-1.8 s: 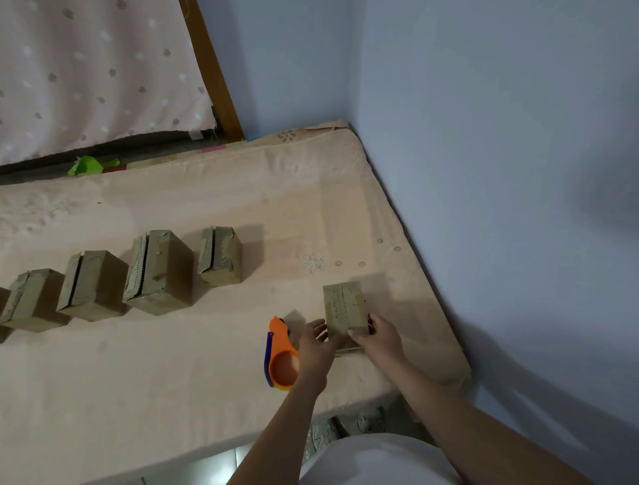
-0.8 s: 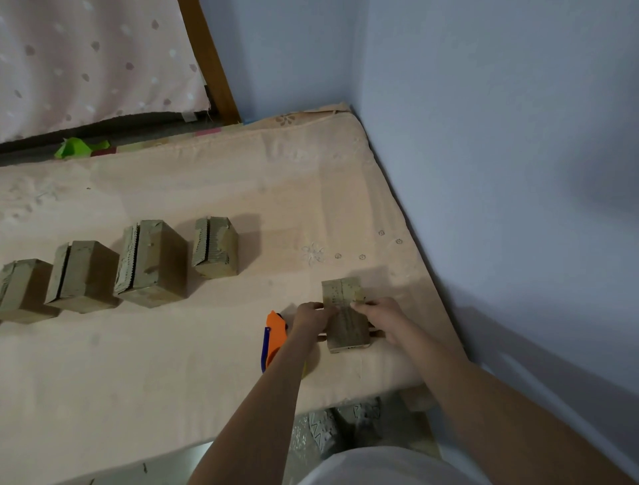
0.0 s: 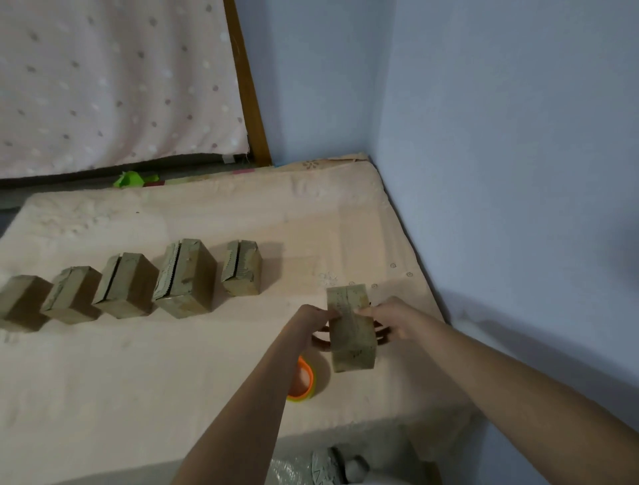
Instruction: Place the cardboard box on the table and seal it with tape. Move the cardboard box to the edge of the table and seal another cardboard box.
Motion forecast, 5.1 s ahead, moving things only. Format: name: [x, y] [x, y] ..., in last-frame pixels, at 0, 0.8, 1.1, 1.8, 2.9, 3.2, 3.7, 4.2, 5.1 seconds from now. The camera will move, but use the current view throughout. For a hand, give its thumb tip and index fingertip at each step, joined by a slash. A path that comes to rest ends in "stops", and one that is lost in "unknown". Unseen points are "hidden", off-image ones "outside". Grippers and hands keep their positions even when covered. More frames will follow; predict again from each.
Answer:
small taped cardboard box: [351, 328] [284, 341] [205, 354] outside outside outside outside outside outside
left hand: [342, 315]/[333, 323] [273, 326]/[263, 337] [201, 337]/[197, 346] outside outside outside outside outside outside
right hand: [350, 312]/[362, 319] [282, 321]/[294, 325] [211, 334]/[230, 332] outside outside outside outside outside outside

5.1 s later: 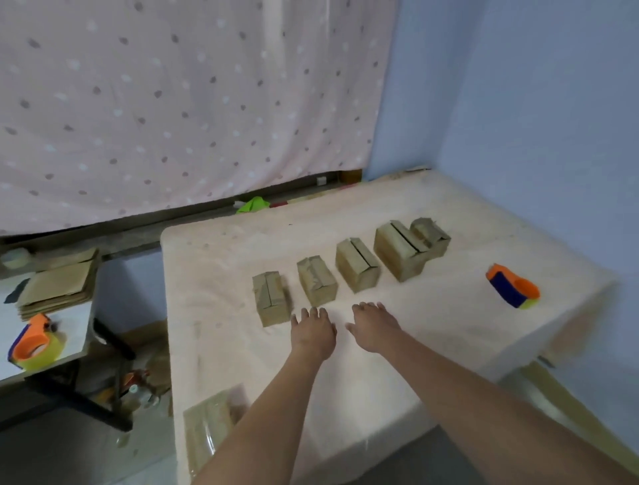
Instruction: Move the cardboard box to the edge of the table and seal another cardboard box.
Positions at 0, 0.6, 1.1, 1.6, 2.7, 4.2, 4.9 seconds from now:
small cardboard box with torn corrugated top: [430, 237] [430, 237] [430, 237] [424, 229] [531, 220] [563, 261] [565, 267]
large cardboard box: [401, 250] [401, 250] [401, 250] [394, 239] [489, 213] [501, 230] [501, 230]
left hand: [330, 322]/[318, 308] [434, 285]/[417, 277] [436, 246]/[423, 241] [417, 237]/[399, 225] [508, 215]/[485, 200] [554, 259]/[536, 260] [550, 266]/[539, 270]
right hand: [347, 320]/[358, 313] [460, 276]/[462, 272] [458, 241]/[459, 242] [423, 231]/[424, 222] [535, 227]/[526, 211] [566, 256]/[557, 254] [566, 264]/[562, 262]

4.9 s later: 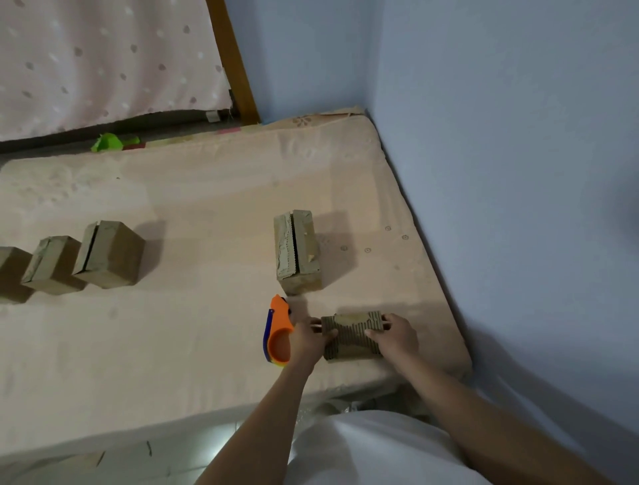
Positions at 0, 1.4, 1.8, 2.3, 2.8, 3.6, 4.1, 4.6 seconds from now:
orange and blue tape dispenser: [278, 331] [297, 321] [341, 319] [348, 319] [352, 318] [324, 327] [319, 329] [319, 333]
small cardboard box with torn corrugated top: [352, 335] [352, 336] [361, 341] stops
left hand: [335, 326]/[325, 325] [279, 331]/[282, 318] [331, 329]/[324, 307] [332, 330]/[331, 305] [330, 327]/[333, 299] [303, 339]/[301, 310] [297, 341]/[297, 314] [289, 349]/[297, 317]
right hand: [367, 328]/[378, 320] [367, 329]/[379, 326] [366, 327]/[384, 323] [372, 316]/[369, 319] [380, 317]/[382, 319] [396, 323]/[400, 326] [395, 333]/[397, 336] [391, 330]/[392, 325]

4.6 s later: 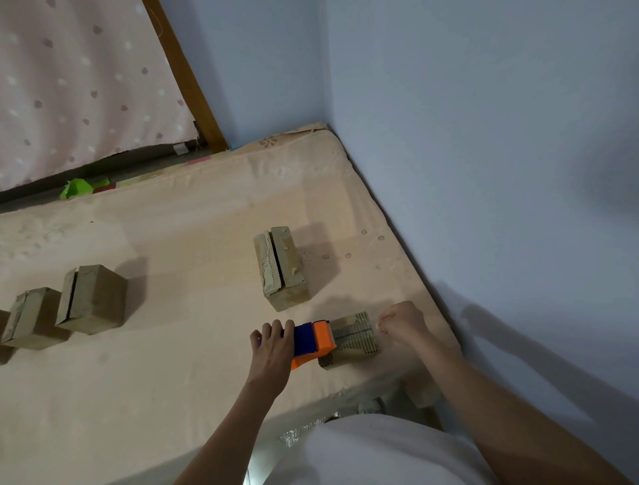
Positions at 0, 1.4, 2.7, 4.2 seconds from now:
right hand: [378, 327]/[379, 322] [364, 323]/[371, 329] [366, 328]/[370, 328] [354, 349]/[341, 322]

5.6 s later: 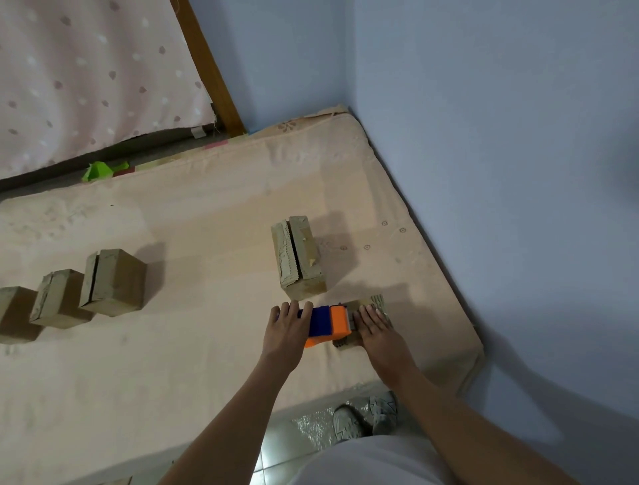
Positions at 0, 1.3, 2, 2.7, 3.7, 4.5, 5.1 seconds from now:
orange and blue tape dispenser: [326, 324] [295, 330] [301, 334] [302, 326] [296, 344] [291, 342] [291, 342]
left hand: [301, 336]/[307, 305] [267, 359]/[270, 326] [273, 355]/[282, 318] [286, 337]/[295, 304] [282, 332]/[276, 330] [322, 323]/[324, 328] [341, 312]/[333, 327]
right hand: [368, 338]/[363, 323] [363, 350]/[373, 337] [369, 364]/[344, 331] [364, 373]/[344, 342] [374, 312]/[372, 295] [381, 311]/[384, 320] [373, 299]/[390, 315]

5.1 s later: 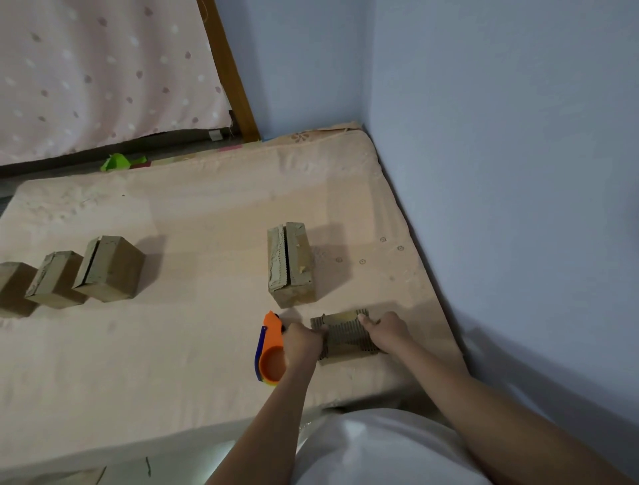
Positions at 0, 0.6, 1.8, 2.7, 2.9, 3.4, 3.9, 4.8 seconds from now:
small cardboard box with torn corrugated top: [344, 334] [342, 335] [343, 334] [346, 335] [346, 325] [353, 318] [351, 308] [352, 309]
left hand: [324, 323]/[314, 337] [325, 332]/[317, 340] [326, 333]/[316, 337] [331, 335]/[317, 330] [331, 318]/[305, 305] [345, 323]/[334, 313] [346, 323]/[332, 305] [270, 353]/[264, 349]
right hand: [358, 313]/[374, 331] [359, 326]/[370, 332] [360, 330]/[370, 334] [351, 319]/[366, 313] [361, 315]/[372, 324] [361, 320]/[363, 318] [362, 312]/[364, 310] [358, 310]/[362, 310]

